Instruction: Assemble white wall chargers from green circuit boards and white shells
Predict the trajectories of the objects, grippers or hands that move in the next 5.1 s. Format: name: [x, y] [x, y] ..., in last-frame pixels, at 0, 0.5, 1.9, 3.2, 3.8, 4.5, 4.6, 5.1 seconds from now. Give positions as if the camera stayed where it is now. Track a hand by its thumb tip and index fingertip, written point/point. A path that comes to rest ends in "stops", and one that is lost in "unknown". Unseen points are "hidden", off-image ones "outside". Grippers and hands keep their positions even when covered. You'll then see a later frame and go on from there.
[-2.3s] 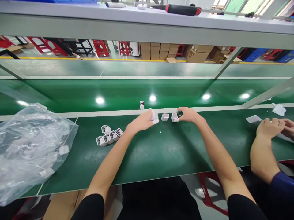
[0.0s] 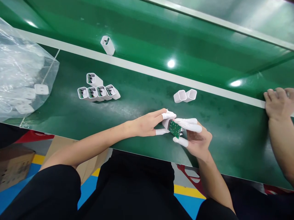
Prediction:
white charger shell: [167, 124] [165, 124] [174, 121] [195, 140] [182, 76] outside stops
left hand: [168, 132]/[179, 117] [168, 132]/[178, 117] [169, 119]/[169, 120] [170, 125]/[167, 109] [171, 80]/[163, 69] [172, 75]/[166, 64] [171, 92]/[167, 82] [173, 107]/[173, 93]
right hand: [172, 139]/[181, 125] [172, 138]/[180, 124] [175, 125]/[178, 109] [167, 125]/[172, 109] [171, 119]/[173, 107] [170, 120]/[171, 112] [174, 118]/[176, 116] [185, 104]/[203, 90]

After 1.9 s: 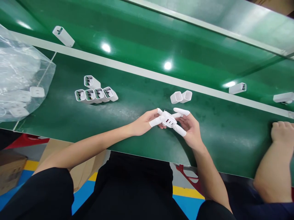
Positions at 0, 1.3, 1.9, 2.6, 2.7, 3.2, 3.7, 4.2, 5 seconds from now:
white charger shell: [169, 120] [188, 138] [176, 78] outside stops
white charger shell: [187, 97] [187, 97] [187, 97] [187, 97] [187, 97] [187, 97] [185, 97] [185, 101] [182, 102]
left hand: [166, 119]/[166, 120] [167, 125]/[164, 110] [167, 82]/[160, 72] [168, 77]/[162, 66] [167, 93]/[163, 83] [170, 108]/[169, 94] [171, 102]/[172, 98] [170, 102]/[171, 97] [174, 109]/[172, 99]
right hand: [172, 125]/[174, 110] [164, 125]/[169, 110] [168, 119]/[169, 108] [167, 121]/[168, 113] [170, 119]/[172, 117] [181, 105]/[198, 92] [179, 104]/[185, 91] [187, 104]/[191, 89] [214, 87]/[214, 86]

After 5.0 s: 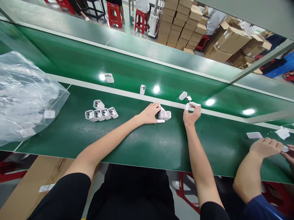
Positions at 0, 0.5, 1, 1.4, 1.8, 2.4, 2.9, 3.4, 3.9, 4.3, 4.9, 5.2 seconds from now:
white charger shell: [183, 95] [183, 95] [170, 93] [165, 88] [152, 85] hidden hidden [174, 80] [171, 83] [171, 83] [173, 83] [176, 82]
green circuit board: [189, 98] [189, 98] [189, 98] [189, 98] [161, 80] hidden [193, 103] [178, 100] [175, 102] [174, 102] stops
left hand: [163, 122]/[161, 115] [159, 94]/[159, 92] [168, 99]/[170, 94] [166, 92]/[164, 91] [157, 88]/[155, 86] [151, 82]/[163, 62] [183, 87]/[160, 72] [191, 94]/[183, 85] [189, 94]/[181, 88] [189, 92]/[180, 88] [189, 94]/[180, 90] [189, 94]/[176, 92]
right hand: [187, 104]/[188, 103] [182, 97]/[187, 95] [177, 98]/[178, 91] [171, 97]/[176, 93] [160, 91]/[163, 89] [178, 89]/[187, 69] [197, 113]/[225, 82] [166, 113]/[206, 87] [166, 112]/[201, 87] [164, 112]/[197, 87] [167, 109]/[200, 85] [164, 108]/[192, 85]

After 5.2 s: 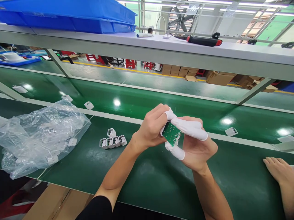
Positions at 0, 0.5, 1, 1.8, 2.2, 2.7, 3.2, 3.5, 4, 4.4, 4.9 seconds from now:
white charger shell: [164, 129] [165, 126] [167, 124] [178, 124] [188, 121] [185, 105] [159, 114] [153, 113] [143, 116] stops
green circuit board: [171, 133] [170, 127] [166, 118] hidden hidden hidden hidden hidden hidden hidden hidden
left hand: [182, 130]/[172, 127] [180, 126]/[172, 124] [188, 128]/[176, 114] [175, 139]/[180, 113] [179, 119]/[178, 111] [171, 108]/[171, 111] [159, 116]/[156, 114] [156, 115]/[152, 112] [165, 118]/[163, 116] [165, 120]/[164, 119] [171, 151]/[169, 135]
right hand: [164, 141]/[180, 127] [165, 134]/[175, 120] [169, 134]/[177, 116] [177, 127]/[178, 118] [172, 126]/[180, 111] [210, 118]/[212, 109] [202, 104]/[201, 105] [199, 104]/[198, 106] [186, 108]/[186, 108] [183, 116]/[183, 117] [182, 126]/[182, 127]

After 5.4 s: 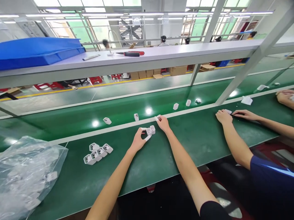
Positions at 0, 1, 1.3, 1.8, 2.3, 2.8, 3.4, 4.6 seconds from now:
white charger shell: [175, 106] [169, 107] [168, 107] [165, 107] [163, 109] [159, 124] [155, 124] [157, 127]
white charger shell: [188, 103] [188, 103] [173, 103] [167, 105] [164, 105] [160, 121] [157, 125] [161, 127]
right hand: [155, 118]/[157, 115] [168, 108]/[171, 107] [169, 108]/[175, 104] [165, 109]/[169, 107] [163, 110]/[166, 105] [159, 125]/[160, 120] [158, 125]/[154, 124] [162, 113]/[163, 110]

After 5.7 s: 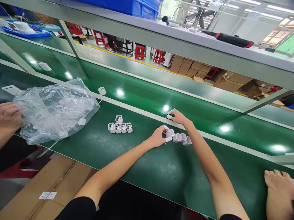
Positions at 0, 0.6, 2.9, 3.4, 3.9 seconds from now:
white charger shell: [170, 133] [169, 135] [193, 142] [194, 144] [193, 146]
green circuit board: [170, 114] [188, 116] hidden hidden hidden
left hand: [172, 139]/[169, 132] [172, 142]/[168, 134] [190, 148]/[209, 138] [191, 149]/[214, 140] [189, 159]/[196, 139]
right hand: [169, 116]/[170, 113] [201, 105]/[195, 108] unknown

